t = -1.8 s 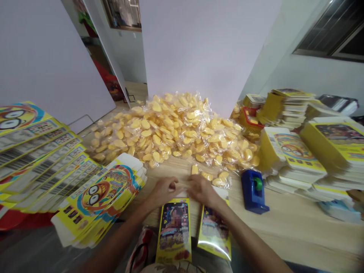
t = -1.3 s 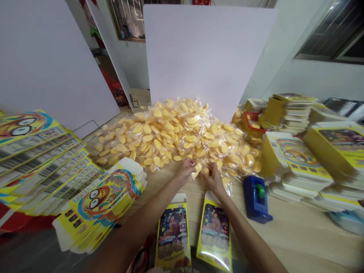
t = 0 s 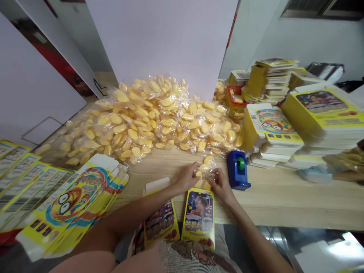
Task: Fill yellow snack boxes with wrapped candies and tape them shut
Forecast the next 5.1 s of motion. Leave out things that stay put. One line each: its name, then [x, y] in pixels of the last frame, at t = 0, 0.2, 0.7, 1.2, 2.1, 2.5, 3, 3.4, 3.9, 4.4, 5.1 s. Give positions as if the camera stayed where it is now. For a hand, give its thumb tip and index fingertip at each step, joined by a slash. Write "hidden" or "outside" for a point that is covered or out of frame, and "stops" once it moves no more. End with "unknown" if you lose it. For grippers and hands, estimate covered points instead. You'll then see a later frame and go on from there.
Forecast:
yellow snack box: [199, 215] [199, 215] [199, 215] [199, 215] [199, 215] [199, 215] [199, 215] [198, 221] [192, 217] outside outside
wrapped yellow candy: [200, 174] [199, 176] [201, 183] hidden hidden hidden hidden hidden hidden hidden hidden
wrapped yellow candy: [204, 168] [204, 168] [204, 168] [204, 166] [189, 163] [196, 170] [197, 183] hidden hidden hidden hidden
wrapped yellow candy: [209, 161] [209, 161] [209, 161] [211, 158] [214, 163] [210, 173] [204, 184] hidden hidden hidden hidden
left hand: [199, 177]/[201, 170] [197, 179]/[199, 174] [199, 186]/[202, 182] [207, 173]/[205, 165] [194, 153]/[191, 163] [199, 168]/[196, 165] [197, 183]/[198, 176] [193, 194]/[193, 177] [187, 193]/[183, 176] [182, 237]/[184, 234] [185, 234]/[182, 236]
right hand: [209, 177]/[212, 176] [206, 179]/[209, 181] [209, 181]/[208, 183] [212, 170]/[213, 166] [213, 159]/[214, 164] [214, 168]/[217, 169] [208, 184]/[202, 184] [195, 199]/[192, 189] [211, 197]/[220, 182] [212, 243]/[213, 232] [205, 242]/[210, 242]

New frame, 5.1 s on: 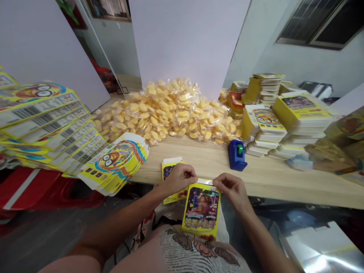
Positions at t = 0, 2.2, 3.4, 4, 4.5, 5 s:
yellow snack box: [202, 210] [202, 173] [199, 187] [235, 188] [284, 182] [290, 183]
yellow snack box: [172, 179] [172, 179] [172, 179] [172, 179] [173, 183] [183, 179]
left hand: [199, 179]/[196, 182] [208, 163]/[207, 156] [209, 182]/[215, 175] [222, 167]/[217, 153] [167, 171]/[159, 167] [178, 169]/[172, 163]

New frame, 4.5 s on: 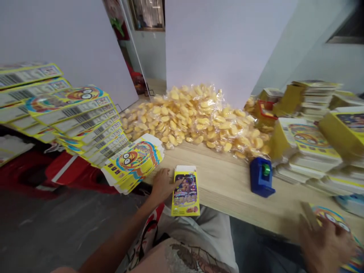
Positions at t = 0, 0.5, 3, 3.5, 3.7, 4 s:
yellow snack box: [337, 231] outside stops
yellow snack box: [185, 192] [200, 191] [219, 200] [216, 209] [216, 212] [223, 218]
left hand: [181, 178]/[173, 172] [192, 179]/[187, 170] [221, 183]/[220, 181] [232, 201]/[231, 198] [231, 202]/[231, 199] [234, 209]/[236, 207]
right hand: [288, 203]/[297, 207] [203, 180]/[208, 170] unknown

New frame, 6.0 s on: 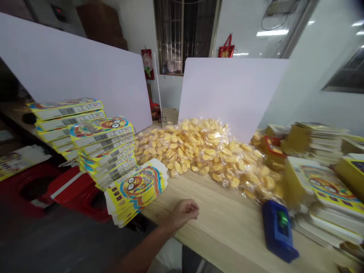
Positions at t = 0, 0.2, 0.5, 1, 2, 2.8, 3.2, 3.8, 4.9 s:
yellow snack box: [135, 184] [135, 184] [135, 184] [135, 184] [140, 188] [136, 184] [192, 204] [201, 267] outside
left hand: [200, 212]/[198, 212] [195, 204]/[192, 205] [192, 202]/[190, 202] [191, 203]/[188, 200] [150, 193]/[148, 170] [145, 196]/[144, 165] [190, 217]/[188, 180] [200, 246]/[202, 226] [192, 248]/[195, 240]

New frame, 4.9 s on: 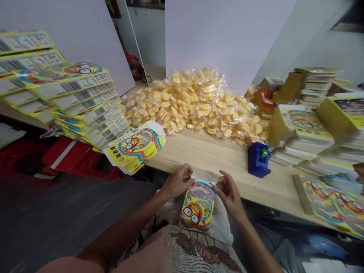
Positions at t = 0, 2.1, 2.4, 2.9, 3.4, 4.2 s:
yellow snack box: [198, 206] [207, 182] [201, 182] [192, 184] [202, 167] [205, 163]
left hand: [193, 179]/[195, 175] [205, 161]/[205, 161] [212, 169]/[211, 169] [210, 175]/[210, 174] [210, 167]/[216, 154] [194, 176]/[197, 160]
right hand: [215, 187]/[215, 175] [265, 168]/[261, 172] [244, 171]/[243, 174] [208, 179]/[210, 177] [220, 177]/[214, 170] [209, 174]/[207, 164]

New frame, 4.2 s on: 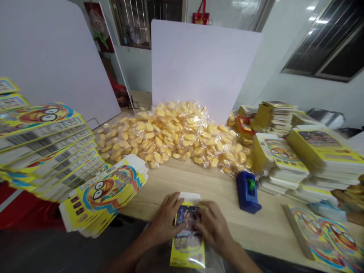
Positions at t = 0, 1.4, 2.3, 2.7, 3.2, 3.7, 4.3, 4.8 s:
yellow snack box: [188, 234] [191, 194] [191, 194] [191, 194] [191, 194] [191, 194] [191, 194] [187, 214]
wrapped yellow candy: hidden hidden hidden [212, 140] [193, 168] [187, 184] [188, 196] hidden
wrapped yellow candy: hidden hidden hidden [218, 143] [198, 169] [199, 186] [194, 195] hidden
left hand: [182, 224]/[185, 202] [189, 185]/[185, 185] [197, 174]/[193, 173] [209, 143]/[215, 139] [197, 160]/[198, 164] [190, 175]/[190, 177] [188, 194]/[188, 197] [189, 215]/[187, 193]
right hand: [199, 223]/[196, 210] [196, 188]/[199, 177] [206, 173]/[206, 175] [214, 144]/[220, 138] [198, 162]/[196, 165] [201, 182]/[204, 182] [199, 197]/[193, 194] [190, 213]/[189, 210]

